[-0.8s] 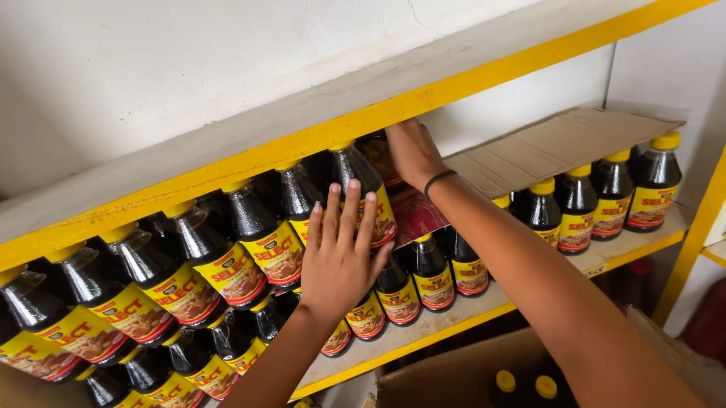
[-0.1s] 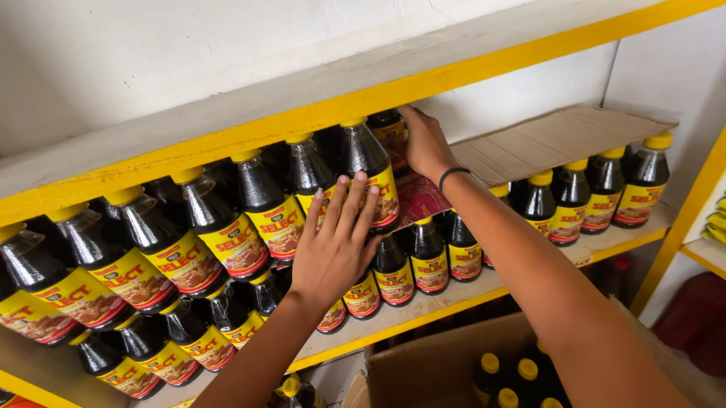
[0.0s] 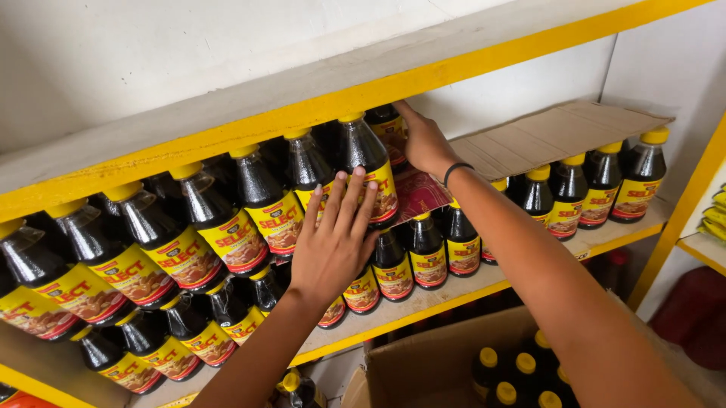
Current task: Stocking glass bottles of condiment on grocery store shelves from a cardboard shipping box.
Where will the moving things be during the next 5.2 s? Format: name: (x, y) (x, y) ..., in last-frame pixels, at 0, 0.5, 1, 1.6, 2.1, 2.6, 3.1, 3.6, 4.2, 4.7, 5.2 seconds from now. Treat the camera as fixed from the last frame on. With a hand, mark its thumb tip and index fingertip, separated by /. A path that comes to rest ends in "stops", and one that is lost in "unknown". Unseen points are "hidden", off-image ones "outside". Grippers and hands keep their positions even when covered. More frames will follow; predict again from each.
dark sauce bottle with yellow cap: hidden outside outside outside outside outside (476, 396) (421, 207) (396, 177) (388, 159) (384, 167)
left hand: (375, 231)/(371, 179) (381, 277)/(384, 238) outside outside outside outside outside/(452, 375) (387, 213)/(355, 163) (381, 215)/(344, 165) (380, 216)/(343, 166) (378, 223)/(347, 172)
right hand: (395, 135)/(391, 93) (422, 169)/(415, 130) outside outside outside outside outside/(492, 372) (422, 228)/(434, 188) (397, 192)/(403, 161) (392, 170)/(399, 144) (386, 181)/(401, 147)

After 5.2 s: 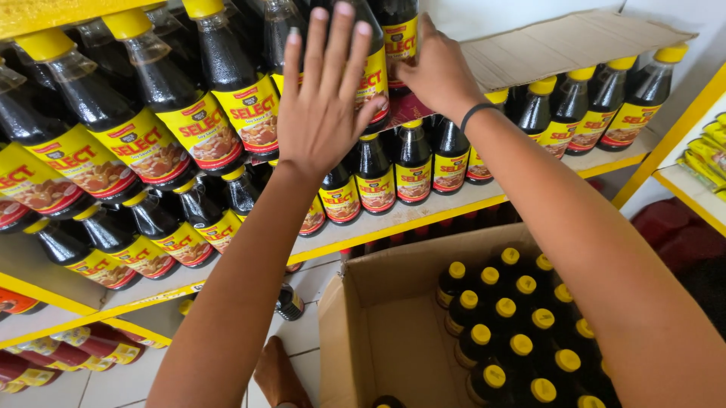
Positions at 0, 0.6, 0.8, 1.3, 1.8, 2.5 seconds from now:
dark sauce bottle with yellow cap: (387, 402) (387, 402) (387, 402) outside outside (411, 345)
left hand: (389, 99)/(362, 22) (393, 171)/(399, 106) (424, 291)/(437, 242) outside/(391, 402) outside (411, 311)/(404, 307)
right hand: (396, 59)/(420, 17) (418, 111)/(441, 67) (438, 223)/(438, 178) (419, 389)/(413, 361) outside/(406, 391) (420, 370)/(415, 334)

